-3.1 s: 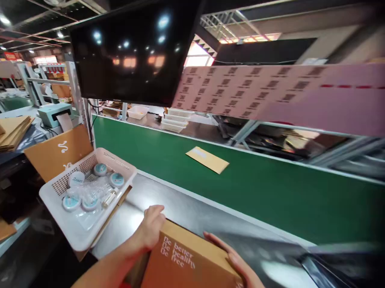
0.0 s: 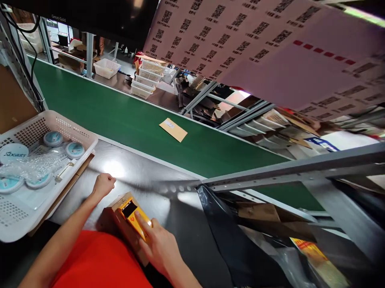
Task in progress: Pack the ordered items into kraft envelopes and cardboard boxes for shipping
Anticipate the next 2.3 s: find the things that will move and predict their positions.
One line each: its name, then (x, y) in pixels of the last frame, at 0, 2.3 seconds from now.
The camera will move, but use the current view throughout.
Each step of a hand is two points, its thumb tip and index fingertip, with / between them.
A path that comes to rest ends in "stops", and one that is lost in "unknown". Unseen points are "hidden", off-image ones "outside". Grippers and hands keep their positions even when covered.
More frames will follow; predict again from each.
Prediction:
brown cardboard box: (123, 226) (136, 221)
yellow tape dispenser: (135, 216) (145, 225)
left hand: (114, 179)/(114, 185) (136, 187)/(128, 191)
right hand: (145, 238)/(136, 213) (154, 248)/(145, 222)

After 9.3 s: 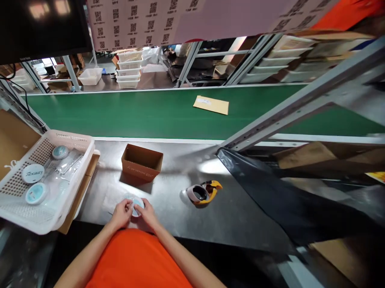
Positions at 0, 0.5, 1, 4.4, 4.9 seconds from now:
clear bubble wrap bag: (128, 211) (126, 202) (128, 203) (129, 211) (133, 210)
stack of round white and blue tins: (137, 207) (130, 202) (128, 207) hidden (131, 212)
left hand: (132, 208)/(133, 204) (128, 197)/(129, 198) (120, 197)/(119, 197) (135, 214)/(133, 216) (118, 204)/(120, 213)
right hand: (135, 205)/(136, 201) (132, 197)/(129, 194) (138, 193)/(139, 196) (138, 217)/(136, 218) (146, 203)/(144, 209)

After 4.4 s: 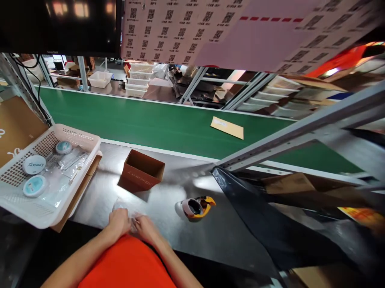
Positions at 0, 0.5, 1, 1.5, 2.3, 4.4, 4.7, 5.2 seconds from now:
clear bubble wrap bag: (125, 214) (129, 214) (134, 213) (133, 210) (129, 205) hidden hidden (129, 216)
stack of round white and blue tins: hidden (128, 216) (131, 216) (130, 213) (132, 207) hidden hidden hidden
pair of round white and blue tins: (34, 175) (34, 175) (34, 175) (34, 175) (34, 175) (59, 166) (139, 196) (132, 214)
left hand: (130, 219)/(129, 220) (117, 206)/(117, 216) (120, 210)/(120, 219) (122, 204)/(121, 212) (125, 196)/(124, 200) (65, 165)/(55, 140) (132, 196)/(129, 176) (121, 202)/(123, 203)
right hand: (133, 222)/(131, 222) (143, 209)/(140, 215) (151, 216)/(146, 212) (145, 198)/(141, 197) (140, 214)/(136, 218) unknown

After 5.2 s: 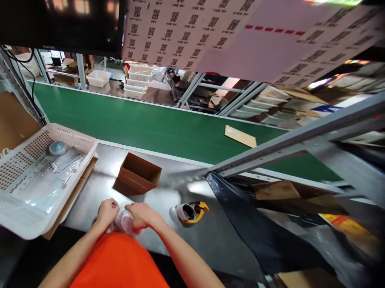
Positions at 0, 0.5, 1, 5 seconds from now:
clear bubble wrap bag: (123, 221) (125, 217) (124, 210) (124, 219)
pair of round white and blue tins: (127, 220) (125, 215) (123, 209) hidden
single round white and blue tin: (58, 148) (58, 148) (58, 148) (125, 214)
left hand: (116, 206)/(118, 207) (114, 206)/(116, 209) (112, 206)/(113, 211) (131, 230)/(128, 211)
right hand: (136, 227)/(128, 212) (127, 217)/(132, 212) (140, 217)/(132, 218) (135, 222)/(132, 228)

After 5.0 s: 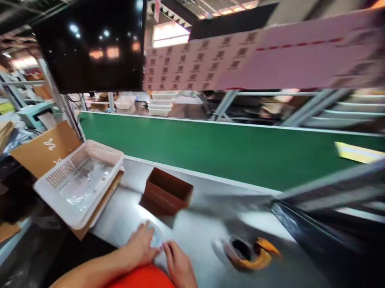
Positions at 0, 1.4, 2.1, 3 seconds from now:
clear bubble wrap bag: (152, 240) (152, 247) (154, 248) (156, 245)
left hand: (160, 254)/(157, 232) (154, 235)/(153, 229) (154, 238)/(153, 231) (150, 260)/(157, 231)
right hand: (165, 245)/(162, 253) (158, 258)/(151, 245) (164, 256)/(159, 253) (168, 257)/(167, 257)

